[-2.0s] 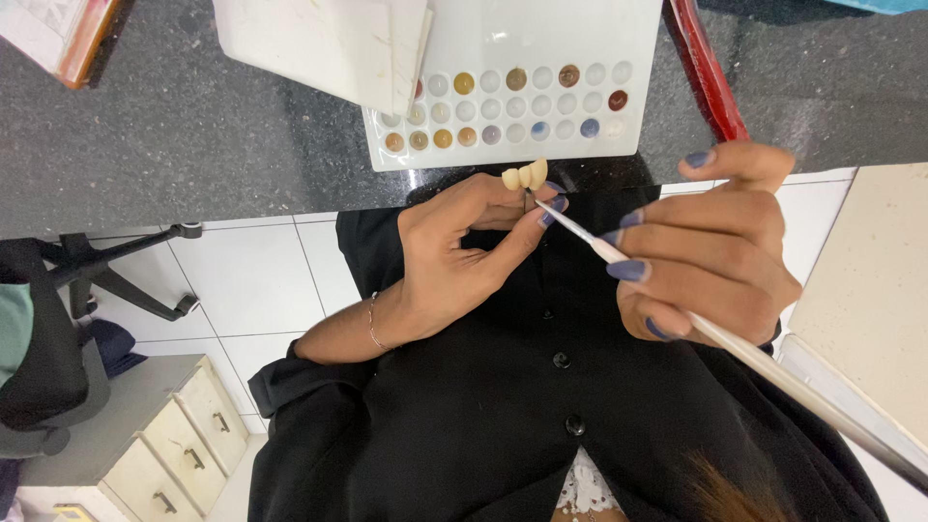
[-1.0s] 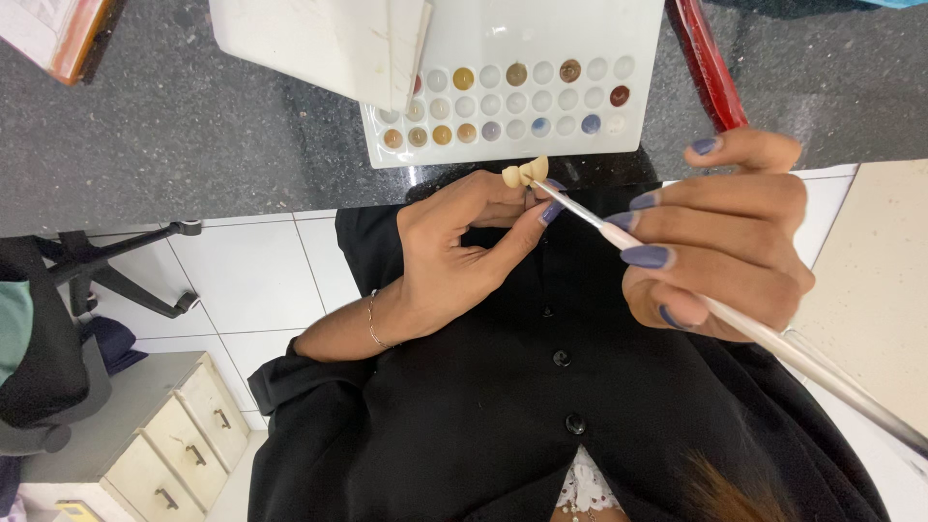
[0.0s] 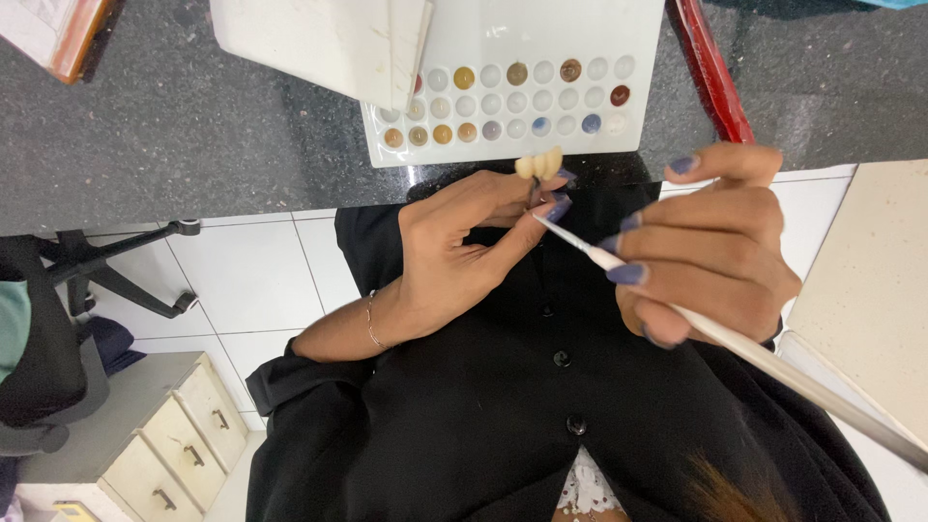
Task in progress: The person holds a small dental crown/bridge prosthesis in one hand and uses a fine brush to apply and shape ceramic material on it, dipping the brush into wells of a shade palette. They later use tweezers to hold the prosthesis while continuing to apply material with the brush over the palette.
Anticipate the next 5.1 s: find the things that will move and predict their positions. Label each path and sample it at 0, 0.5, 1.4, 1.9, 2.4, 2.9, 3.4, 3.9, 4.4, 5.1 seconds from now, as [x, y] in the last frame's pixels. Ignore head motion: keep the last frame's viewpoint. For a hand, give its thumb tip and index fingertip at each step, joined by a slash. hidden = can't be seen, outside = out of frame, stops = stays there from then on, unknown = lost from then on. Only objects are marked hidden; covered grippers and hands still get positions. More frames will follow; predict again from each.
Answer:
right hand: [659, 325]/[634, 275] [703, 357]/[690, 291] [692, 366]/[666, 307] [682, 353]/[665, 300] [704, 368]/[677, 303] [662, 319]/[641, 266] [675, 327]/[656, 270] [713, 346]/[677, 289] [718, 339]/[686, 287] [699, 341]/[668, 285]

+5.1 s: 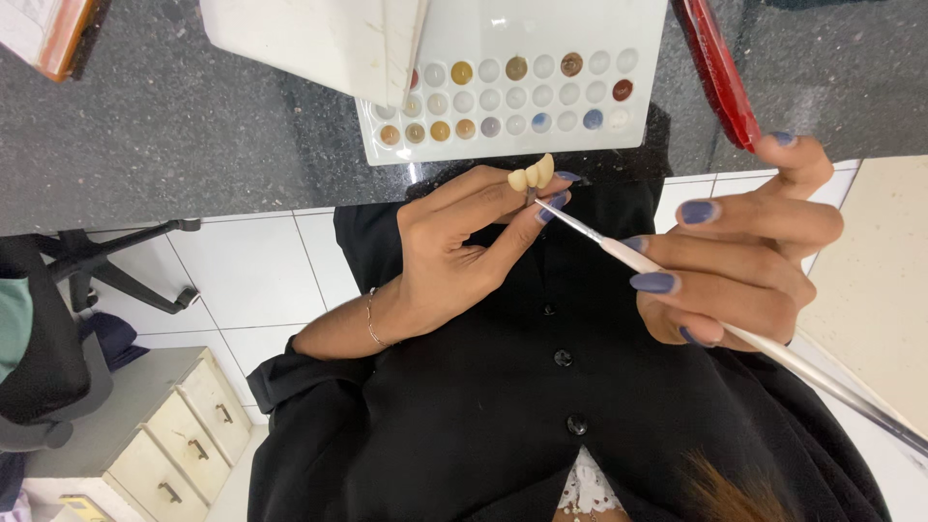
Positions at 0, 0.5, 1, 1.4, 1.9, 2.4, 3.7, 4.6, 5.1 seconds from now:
ivory three-tooth dental bridge: [532, 175] [533, 175] [534, 175] [532, 176] [531, 175] [530, 174] [514, 135] [558, 158] [547, 200]
fine brush with pale pink handle: [729, 328] [728, 326] [731, 327] [732, 319] [735, 323] [731, 326] [820, 223] [838, 179] [818, 241]
curved metal tweezers: [529, 199] [528, 198] [529, 199] [529, 199] [530, 198] [529, 197] [505, 207] [516, 211] [515, 217]
left hand: [546, 206]/[554, 175] [549, 208]/[553, 177] [548, 207]/[555, 172] [548, 204]/[553, 174] [551, 206]/[554, 176] [547, 205]/[552, 175] [521, 191]/[536, 182] [518, 205]/[537, 174] [522, 215]/[515, 202]
right hand: [700, 341]/[668, 283] [707, 338]/[676, 285] [704, 345]/[674, 288] [713, 341]/[680, 279] [717, 340]/[679, 285] [692, 345]/[665, 283] [814, 302]/[835, 262] [811, 296]/[823, 259] [839, 333]/[824, 292]

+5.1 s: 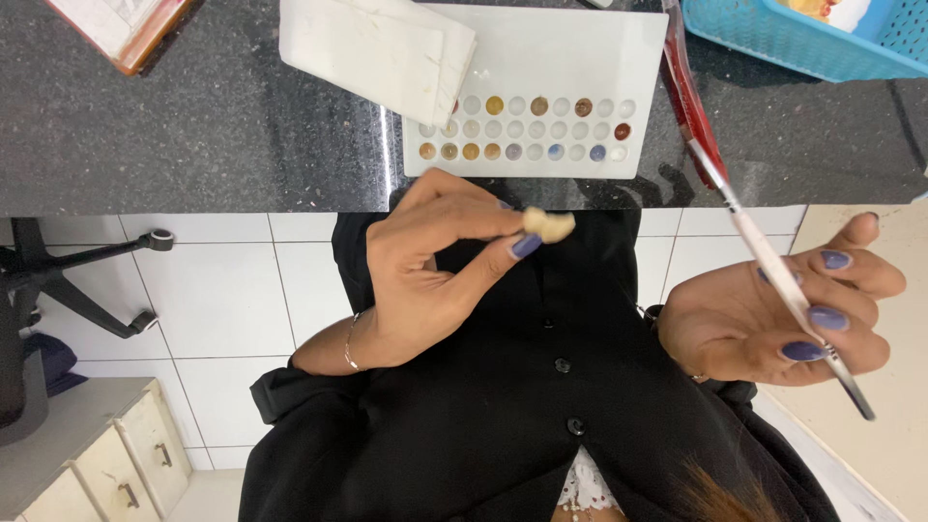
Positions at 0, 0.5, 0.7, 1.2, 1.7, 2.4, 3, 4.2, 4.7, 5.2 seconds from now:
ivory three-tooth dental bridge: [548, 225] [522, 183] [517, 182] [507, 180] [512, 185] [513, 189] [510, 195] stops
fine brush with pale pink handle: [776, 271] [713, 300] [695, 271] [684, 310] [688, 313] [699, 321] [698, 320] [694, 312] [687, 318] [686, 300]
curved metal tweezers: [518, 239] [533, 224] [530, 226] [523, 228] [525, 232] [526, 234] stops
left hand: [524, 238]/[519, 225] [530, 213]/[520, 204] [525, 209]/[515, 200] [517, 211]/[504, 205] [521, 214]/[510, 204] [521, 216]/[508, 208] stops
right hand: [799, 350]/[783, 316] [765, 378]/[748, 323] [697, 298]/[740, 304] [696, 339]/[686, 311] [710, 352]/[694, 310] [697, 327]/[684, 295] [716, 346]/[700, 308] [706, 342]/[690, 307] [689, 338]/[680, 308] [694, 327]/[680, 295]

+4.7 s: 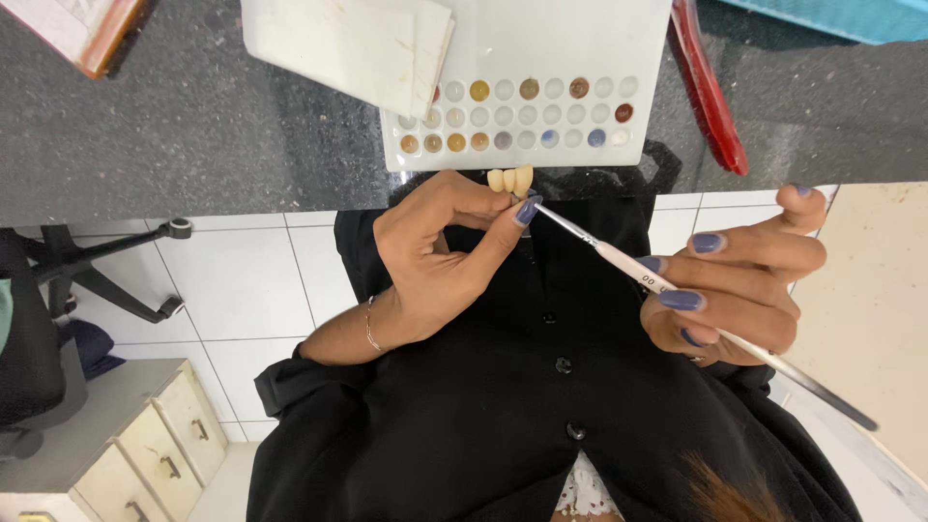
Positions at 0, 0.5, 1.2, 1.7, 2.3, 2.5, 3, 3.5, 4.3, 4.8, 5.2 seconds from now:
ivory three-tooth dental bridge: [510, 180] [511, 184] [468, 194] [504, 214] [476, 150] [491, 156] [506, 150] [527, 157] [528, 170] stops
fine brush with pale pink handle: [699, 310] [698, 291] [736, 264] [707, 211] [789, 182] [783, 178] [779, 193] [765, 170] [752, 151] stops
curved metal tweezers: [525, 226] [525, 228] [496, 251] [510, 278] [503, 224] [508, 223] [514, 211] stops
left hand: [519, 207]/[504, 196] [519, 209]/[508, 201] [485, 226]/[471, 221] [515, 268]/[510, 263] [510, 216]/[511, 209] [511, 204]/[514, 206] [516, 199]/[520, 188] [521, 204]/[517, 202] stops
right hand: [700, 332]/[692, 299] [706, 320]/[692, 284] [726, 265]/[737, 255] [676, 209]/[702, 199] [717, 184]/[705, 151] [672, 167]/[667, 139] [669, 166]/[673, 139] [729, 183]/[719, 146] [715, 178]/[697, 141] stops

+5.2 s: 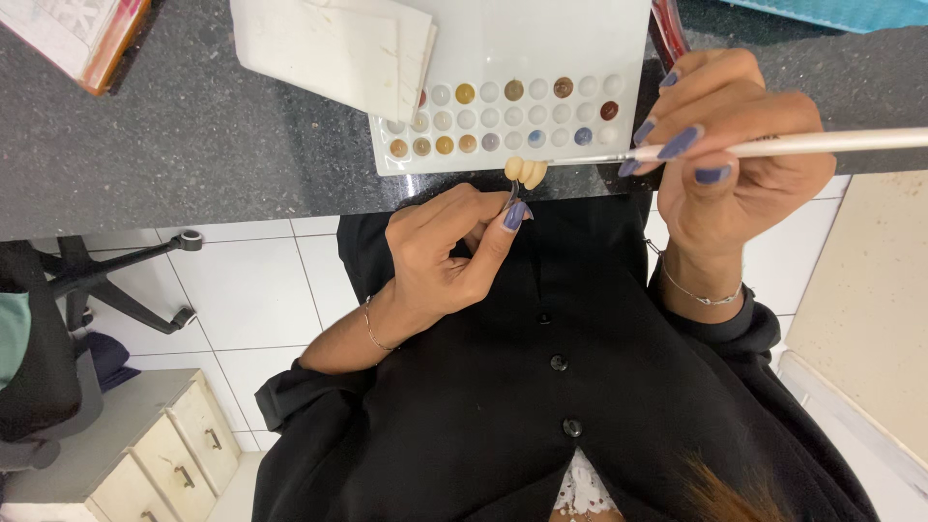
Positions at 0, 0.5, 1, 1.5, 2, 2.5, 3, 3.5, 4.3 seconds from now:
fine brush with pale pink handle: [745, 149] [747, 155] [744, 153] [741, 158] [741, 153] [741, 150] [740, 151] [763, 139] [762, 140]
right hand: [701, 174]/[690, 135] [702, 194]/[681, 151] [701, 178]/[683, 137] [692, 183]/[678, 146] [703, 173]/[691, 136] [699, 175]/[681, 138] [711, 173]/[699, 132] [712, 151]/[691, 120] [714, 157]/[700, 127]

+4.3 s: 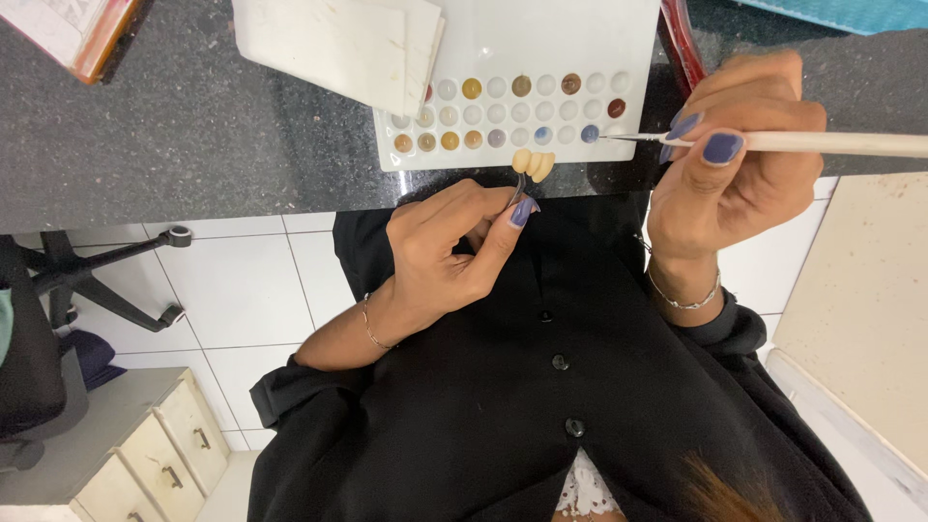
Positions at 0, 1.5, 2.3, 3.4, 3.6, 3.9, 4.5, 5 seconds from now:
ivory three-tooth dental bridge: [534, 164] [548, 171] stops
fine brush with pale pink handle: [766, 141] [748, 160] [748, 168] [762, 168] [764, 156] [768, 157] [750, 179] [745, 168]
right hand: [719, 157]/[704, 127] [717, 175]/[700, 139] [719, 186]/[705, 150] [696, 194]/[702, 147] [679, 169]/[692, 133] [681, 159]/[692, 136] [731, 219]/[715, 164] [705, 192]/[698, 151]

